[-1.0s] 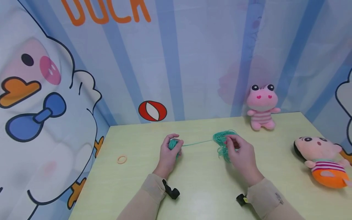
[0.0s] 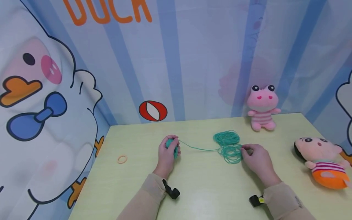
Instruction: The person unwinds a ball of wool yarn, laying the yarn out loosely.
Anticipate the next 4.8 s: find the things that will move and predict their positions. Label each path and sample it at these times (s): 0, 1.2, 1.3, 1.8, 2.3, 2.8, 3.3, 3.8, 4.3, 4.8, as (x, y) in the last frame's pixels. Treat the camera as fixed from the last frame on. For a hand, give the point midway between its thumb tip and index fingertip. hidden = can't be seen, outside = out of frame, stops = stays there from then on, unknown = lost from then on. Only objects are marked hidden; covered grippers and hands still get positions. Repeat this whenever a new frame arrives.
right hand: (236, 145) (186, 144) (186, 145) (197, 140) (218, 137) (232, 138) (239, 142) (236, 146) (200, 145) (189, 148)

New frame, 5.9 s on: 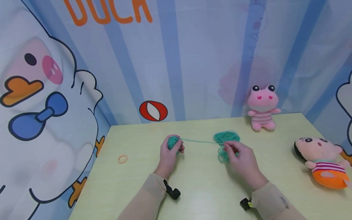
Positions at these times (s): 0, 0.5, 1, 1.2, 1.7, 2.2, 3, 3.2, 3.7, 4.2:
right hand: (220, 143) (237, 140) (239, 147) (236, 146) (199, 150) (186, 154) (208, 147) (212, 145) (224, 141) (237, 140)

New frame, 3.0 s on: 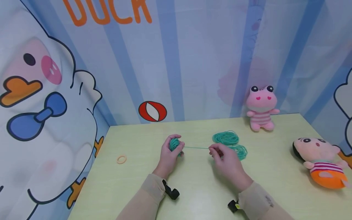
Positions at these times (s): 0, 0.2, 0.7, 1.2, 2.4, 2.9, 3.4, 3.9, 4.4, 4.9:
right hand: (207, 147) (211, 145) (223, 141) (236, 140) (194, 145) (195, 145) (202, 144) (209, 142) (215, 140) (225, 139)

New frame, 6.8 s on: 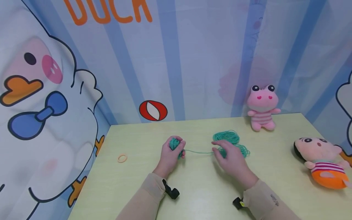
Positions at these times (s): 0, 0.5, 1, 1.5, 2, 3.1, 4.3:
left hand: (183, 138) (183, 139) (182, 137) (180, 135) (177, 135) (180, 135) (181, 136)
right hand: (210, 143) (189, 152) (205, 144) (220, 141) (237, 139) (197, 145) (219, 139)

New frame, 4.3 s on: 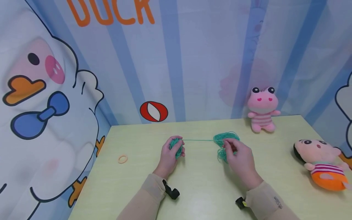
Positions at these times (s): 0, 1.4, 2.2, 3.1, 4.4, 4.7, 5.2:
larger pile of loose green yarn: (223, 155) (223, 155) (223, 155) (223, 155) (232, 155) (230, 154) (225, 147)
right hand: (220, 140) (237, 142) (189, 145) (220, 141) (227, 150) (225, 148) (219, 141)

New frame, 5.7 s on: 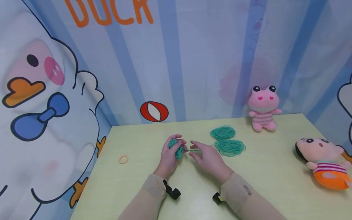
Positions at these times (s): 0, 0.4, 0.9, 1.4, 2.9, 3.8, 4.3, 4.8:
green yarn ball: (176, 148) (173, 147) (171, 147) (169, 146) (174, 149) (170, 146) (170, 146) (172, 147)
right hand: (189, 145) (197, 145) (221, 146) (234, 147) (186, 148) (222, 147) (236, 150) (237, 153)

